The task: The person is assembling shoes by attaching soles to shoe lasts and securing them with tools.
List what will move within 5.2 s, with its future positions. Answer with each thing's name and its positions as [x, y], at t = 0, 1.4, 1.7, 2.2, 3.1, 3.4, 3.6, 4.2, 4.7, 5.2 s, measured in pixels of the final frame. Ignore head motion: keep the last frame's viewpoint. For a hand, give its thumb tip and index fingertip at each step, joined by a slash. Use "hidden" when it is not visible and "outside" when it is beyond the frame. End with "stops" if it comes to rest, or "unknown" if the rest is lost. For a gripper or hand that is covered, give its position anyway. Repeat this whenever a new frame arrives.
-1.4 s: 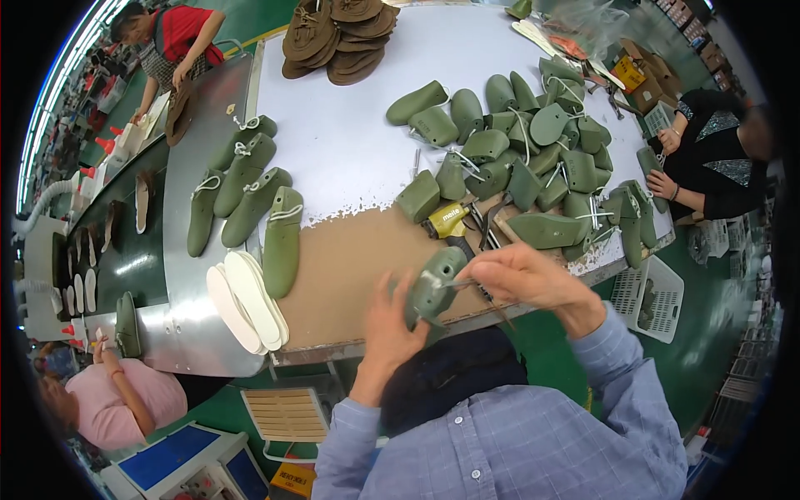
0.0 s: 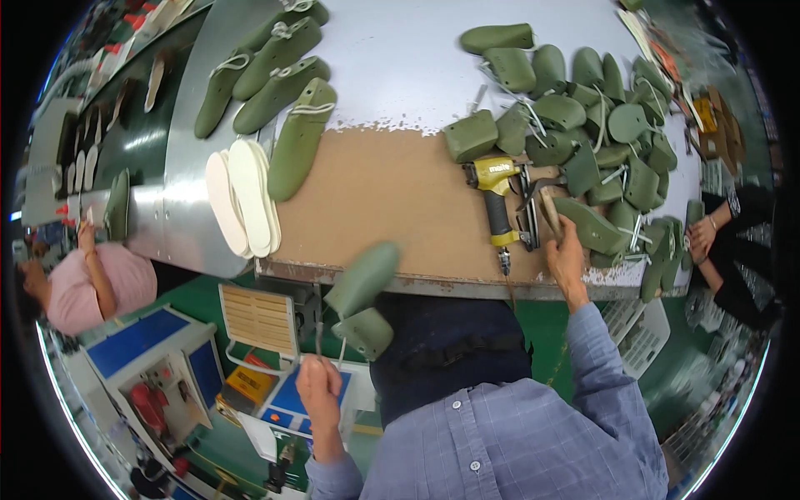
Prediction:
gray-green shoe last with white cord: [362, 294] [370, 308] [377, 313] [379, 313] [373, 316] [366, 311] [367, 311] [374, 310] [320, 381] [378, 213]
wooden-handled hammer: [548, 207] [447, 295] [439, 279] [452, 282] [426, 289] [427, 283] [432, 295] [440, 263] [477, 230] [477, 230]
small metal pin: [319, 337] hidden [401, 277] [403, 276] [401, 280] [399, 278] [399, 276] [400, 271] [374, 367] [374, 252]
left hand: [314, 359]/[329, 369] [408, 288]/[404, 291] [405, 283]/[408, 291] [406, 283]/[409, 290] [405, 287]/[404, 296] [405, 287]/[402, 294] [403, 286]/[402, 295] [407, 283]/[413, 291] [381, 392]/[375, 402] [408, 235]/[366, 206]
right hand: [552, 240]/[559, 218] [458, 295]/[432, 289] [457, 295]/[429, 287] [460, 290]/[434, 287] [450, 297]/[419, 289] [450, 288]/[425, 280] [451, 300]/[425, 296] [471, 269]/[451, 261] [356, 408]/[320, 391] [360, 289]/[344, 260]

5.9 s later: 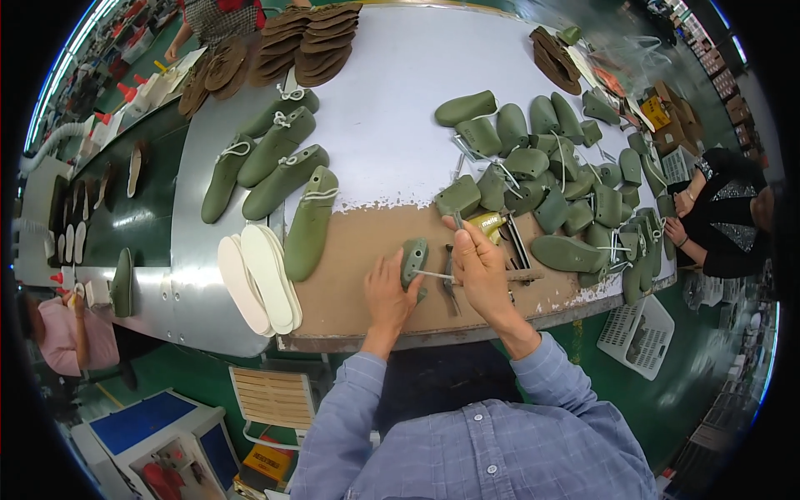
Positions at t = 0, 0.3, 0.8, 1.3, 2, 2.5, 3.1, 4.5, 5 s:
gray-green shoe last with white cord: [414, 265] [425, 285] [363, 275] [363, 279] [359, 280] [358, 281] [362, 277] stops
wooden-handled hammer: [481, 278] [481, 278] [481, 278] [481, 278] [481, 278] [481, 278] [481, 278] [444, 254] [525, 218]
small metal pin: [458, 222] [439, 208] [399, 267] [399, 272] hidden hidden hidden hidden hidden
left hand: [422, 278]/[400, 249] [446, 304]/[415, 271] [401, 279]/[386, 259] [401, 284]/[389, 261] [403, 284]/[391, 261] [403, 282]/[391, 260] [407, 278]/[395, 256] [395, 283]/[383, 261] [396, 285]/[384, 262]
right hand: [457, 232]/[443, 221] [444, 221]/[441, 214] [407, 272]/[406, 263] [407, 271]/[411, 269] [404, 272]/[411, 265] [404, 265]/[411, 262] [418, 267]/[410, 261] [435, 276]/[434, 256] [517, 237]/[532, 210]

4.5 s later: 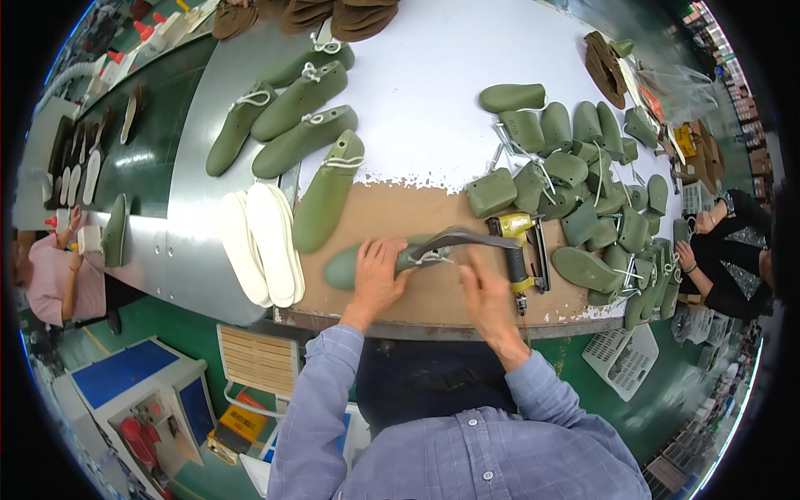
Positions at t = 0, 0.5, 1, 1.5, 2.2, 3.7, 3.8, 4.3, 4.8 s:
gray-green shoe last with white cord: [381, 261] [384, 261] [387, 257] [395, 179] [400, 107] stops
wooden-handled hammer: [471, 250] [561, 232] [530, 258] [554, 285] [557, 309] stops
olive-green shoe last with white cord: [491, 191] [491, 191] [491, 191] [491, 191] [499, 196] [438, 286] [431, 260] [421, 257] [411, 253]
left hand: [411, 269]/[403, 245] [411, 272]/[404, 246] [409, 270]/[404, 244] [405, 183]/[406, 160] [408, 264]/[405, 220] [429, 308]/[407, 269] [421, 292]/[403, 257] [384, 273]/[379, 242] [440, 265]/[428, 226]
right hand: [460, 273]/[462, 251] [555, 253]/[574, 228] [510, 279]/[520, 257] [554, 289]/[560, 281] [512, 199]/[501, 197] [453, 276]/[446, 273] [436, 285]/[433, 275] [463, 337]/[445, 329] [502, 258]/[477, 277]

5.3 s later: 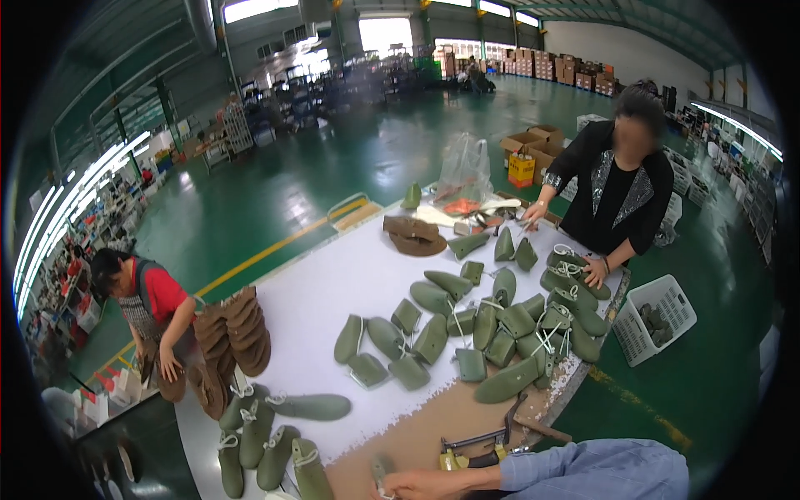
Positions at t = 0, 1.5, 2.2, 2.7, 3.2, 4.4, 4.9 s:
wooden-handled hammer: [528, 422] [528, 422] [528, 422] [528, 422] [528, 422] [528, 422] [533, 406]
olive-green shoe last with white cord: [380, 475] [384, 486] [385, 490] [385, 490] [384, 491] [393, 483] [388, 484]
yellow and black staple gun: [472, 454] [472, 454] [472, 454] [472, 454] [472, 454] [461, 443] [455, 444]
right hand: [387, 498]/[387, 498] [393, 457]/[391, 455] [404, 466]/[397, 462] [402, 466]/[395, 463] [401, 468]/[400, 466] [498, 449]/[479, 437] [549, 417]/[545, 400]

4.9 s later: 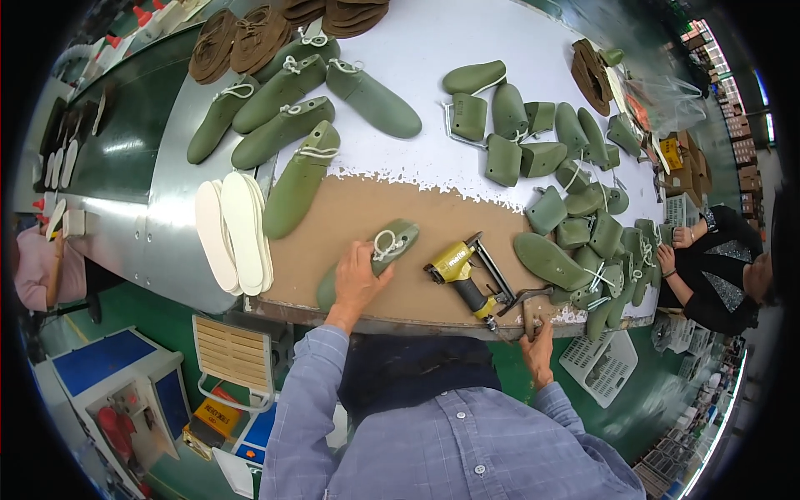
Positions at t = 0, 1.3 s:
wooden-handled hammer: [530, 312] [497, 218]
right hand: [526, 335]/[538, 318] [482, 239]/[483, 215]

